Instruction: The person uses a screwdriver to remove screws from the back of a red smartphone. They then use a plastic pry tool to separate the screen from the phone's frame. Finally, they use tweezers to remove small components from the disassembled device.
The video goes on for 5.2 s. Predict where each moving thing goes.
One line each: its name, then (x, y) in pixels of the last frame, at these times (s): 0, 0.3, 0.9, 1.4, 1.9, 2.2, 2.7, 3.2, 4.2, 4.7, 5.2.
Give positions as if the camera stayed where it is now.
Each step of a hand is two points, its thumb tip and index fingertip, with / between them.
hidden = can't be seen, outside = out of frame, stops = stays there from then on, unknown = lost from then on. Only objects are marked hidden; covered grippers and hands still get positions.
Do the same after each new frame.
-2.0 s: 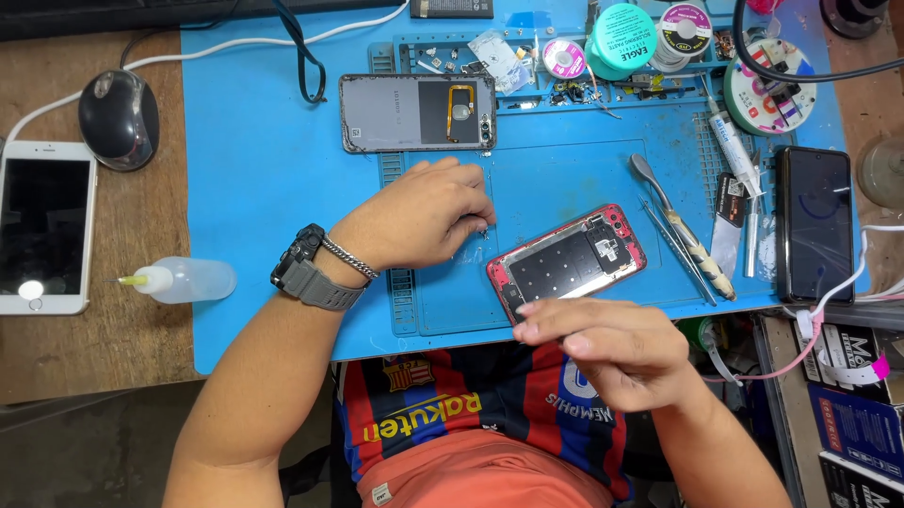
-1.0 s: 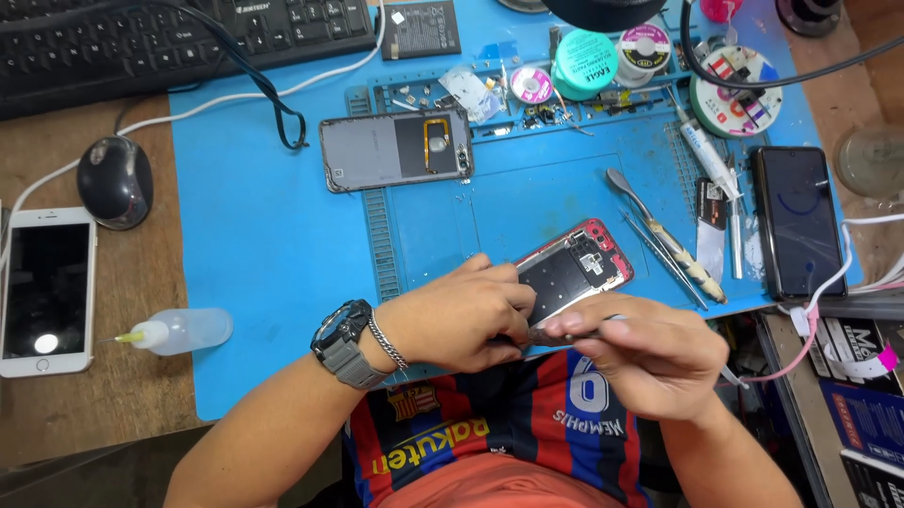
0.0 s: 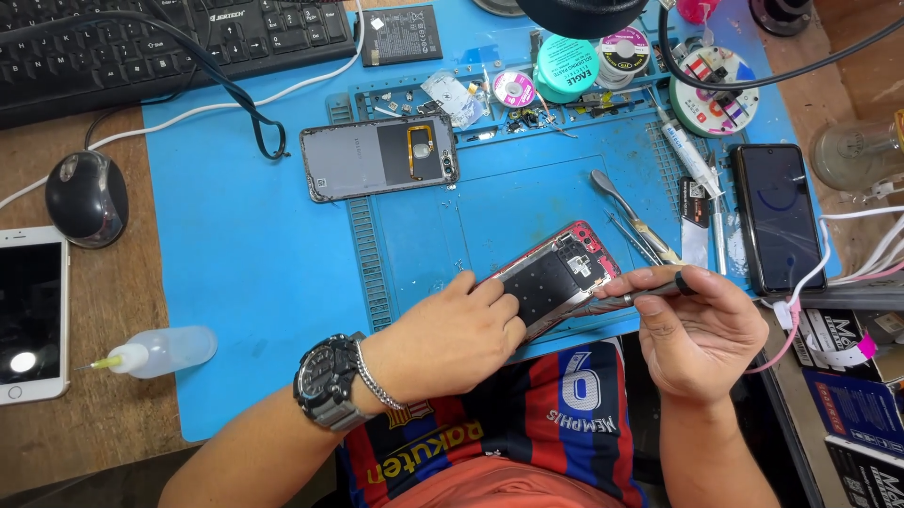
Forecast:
red smartphone: (551, 279) (551, 279) (551, 284) (544, 288) (544, 288) (567, 278) (582, 287) (596, 346) (595, 327) (561, 302) (548, 298)
precision screwdriver: (631, 296) (627, 295) (619, 304) (623, 304) (655, 304) (703, 316) (674, 341) (594, 355) (620, 437) (639, 397) (656, 361)
left hand: (503, 334)/(496, 337) (507, 344)/(496, 345) (501, 339)/(499, 346) (455, 254)/(456, 259) (459, 255)/(464, 254) (567, 313)/(546, 264) (603, 262)/(585, 259) (603, 283)/(609, 288) (609, 358)/(582, 227) (536, 339)/(533, 202) (518, 343)/(491, 263)
right hand: (645, 304)/(692, 273) (643, 305)/(685, 273) (639, 309)/(683, 279) (640, 309)/(682, 278) (687, 304)/(740, 280) (748, 324)/(803, 302) (747, 353)/(798, 326) (671, 367)/(696, 327) (636, 369)/(590, 338) (629, 350)/(610, 331) (651, 311)/(636, 273)

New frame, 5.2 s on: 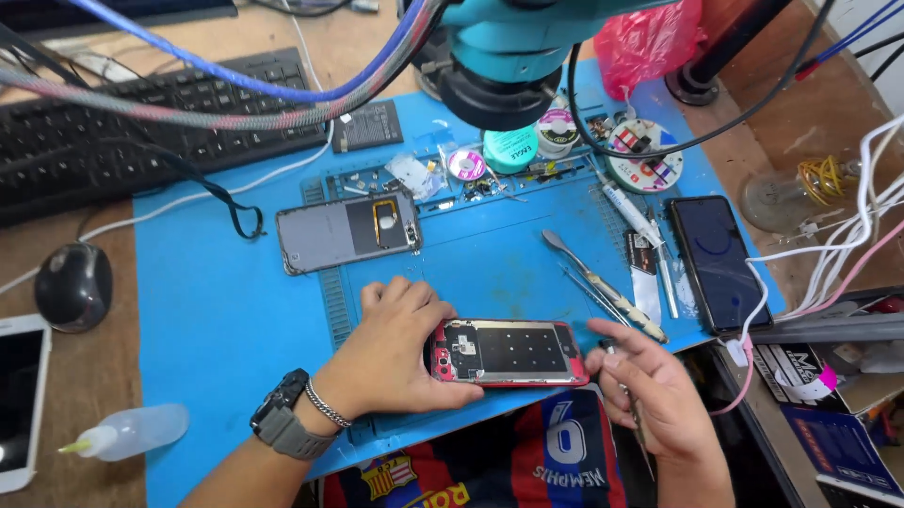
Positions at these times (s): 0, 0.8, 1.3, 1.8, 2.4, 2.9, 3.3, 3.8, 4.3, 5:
red smartphone: (506, 353) (511, 332) (513, 351) (513, 361) (504, 361) (529, 329) (550, 444) (554, 453) (543, 449) (538, 425)
precision screwdriver: (631, 406) (609, 421) (652, 383) (630, 304) (562, 281) stops
left hand: (479, 399)/(453, 323) (482, 355)/(448, 333) (489, 409)/(446, 335) (474, 433)/(442, 347) (457, 424)/(431, 340) (452, 331)/(464, 282) (529, 415)/(543, 346) (520, 433)/(545, 372) (498, 425)/(524, 379) (491, 426)/(515, 369)
right hand: (608, 357)/(592, 322) (630, 446)/(645, 427) (690, 397)/(654, 352) (608, 309)/(657, 286) (544, 345)/(541, 303) (546, 348)/(544, 290) outside/(517, 361) (530, 494)/(528, 354) (510, 500)/(524, 361) (498, 483)/(536, 359)

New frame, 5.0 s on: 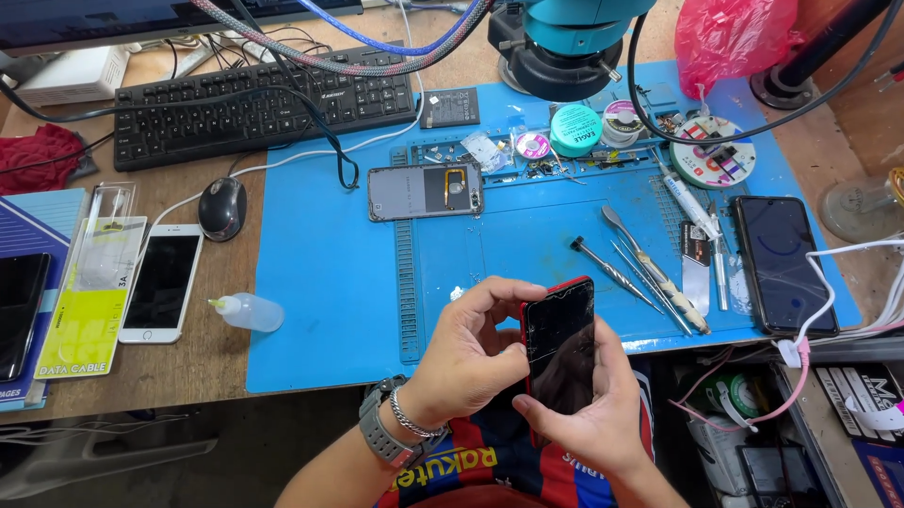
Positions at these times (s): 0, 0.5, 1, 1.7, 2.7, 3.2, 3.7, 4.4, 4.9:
red smartphone: (559, 356) (558, 356) (558, 364) (554, 361) (566, 349) (548, 327) (537, 316) (562, 300) (524, 266)
left hand: (517, 345)/(544, 299) (518, 326)/(539, 295) (523, 336)/(542, 295) (513, 332)/(533, 297) (534, 371)/(541, 369) (523, 386)/(526, 376) (517, 391)/(515, 375) (521, 329)/(519, 241) (474, 247)/(481, 222)
right hand: (517, 400)/(568, 310) (520, 399)/(568, 308) (532, 411)/(558, 314) (517, 403)/(563, 312) (570, 367)/(584, 314) (553, 331)/(565, 298) (541, 313)/(552, 281) (569, 290)/(564, 277) (584, 300)/(578, 277)

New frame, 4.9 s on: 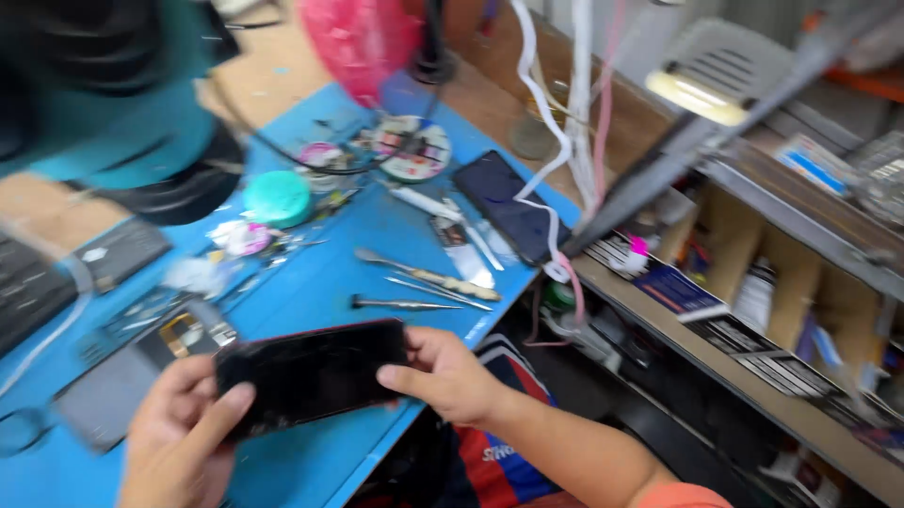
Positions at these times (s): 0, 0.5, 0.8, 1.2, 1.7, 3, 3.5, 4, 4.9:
red smartphone: (314, 377) (261, 420) (101, 398) (60, 395) (5, 418) (27, 410) (41, 408) (237, 413) (268, 410)
blue plastic pry pick: hidden hidden hidden hidden hidden hidden (231, 267) (318, 299) (346, 384)
left hand: (249, 396)/(242, 361) (234, 420)/(263, 407) (27, 372)/(102, 376) outside/(55, 385) outside outside/(15, 394) outside/(22, 386) (210, 381)/(221, 356) (272, 411)/(256, 383)
right hand: (385, 373)/(372, 347) (336, 373)/(324, 361) (292, 237)/(265, 209) (312, 183)/(296, 140) (252, 246)/(208, 207) (215, 284)/(199, 258) (240, 272)/(231, 260) (317, 311)/(305, 302) (345, 385)/(337, 379)

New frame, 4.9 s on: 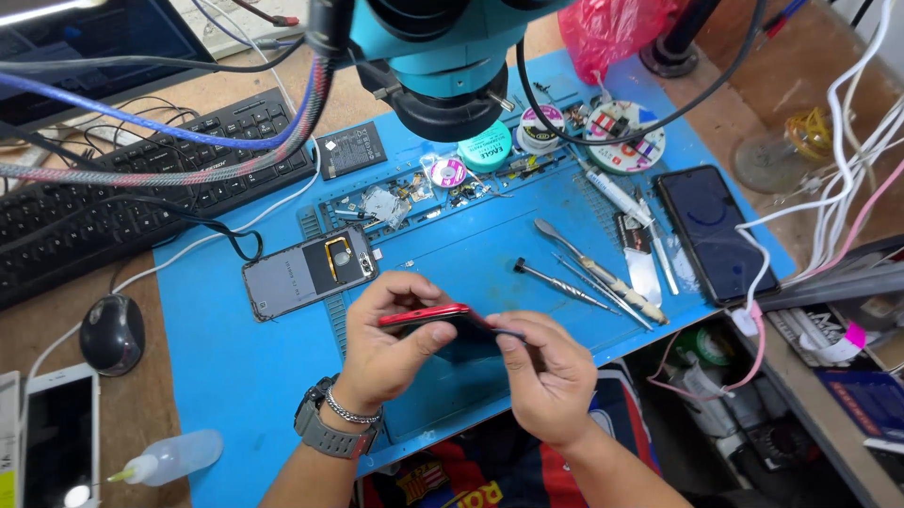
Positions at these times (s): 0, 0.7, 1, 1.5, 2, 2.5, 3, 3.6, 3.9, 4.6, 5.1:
red smartphone: (441, 327) (427, 338) (437, 350) (463, 381) (535, 388) (516, 380) (488, 386) (519, 335) (514, 328) (514, 332) (487, 335)
blue plastic pry pick: (506, 334) (492, 339) (496, 350) (525, 387) (616, 404) (565, 428) (505, 455) (628, 332) (602, 340) (611, 349) (537, 345)
left hand: (447, 330)/(436, 299) (451, 333)/(449, 316) (471, 353)/(465, 331) (496, 388)/(499, 361) (522, 397)/(543, 369) (547, 414)/(567, 392) (537, 433)/(557, 417) (488, 335)/(492, 328) (495, 339)/(502, 325) (499, 340)/(509, 329) (504, 351)/(508, 335)
right hand: (505, 336)/(498, 326) (488, 335)/(486, 319) (494, 345)/(491, 330) (513, 385)/(525, 369) (611, 395)/(600, 364) unknown

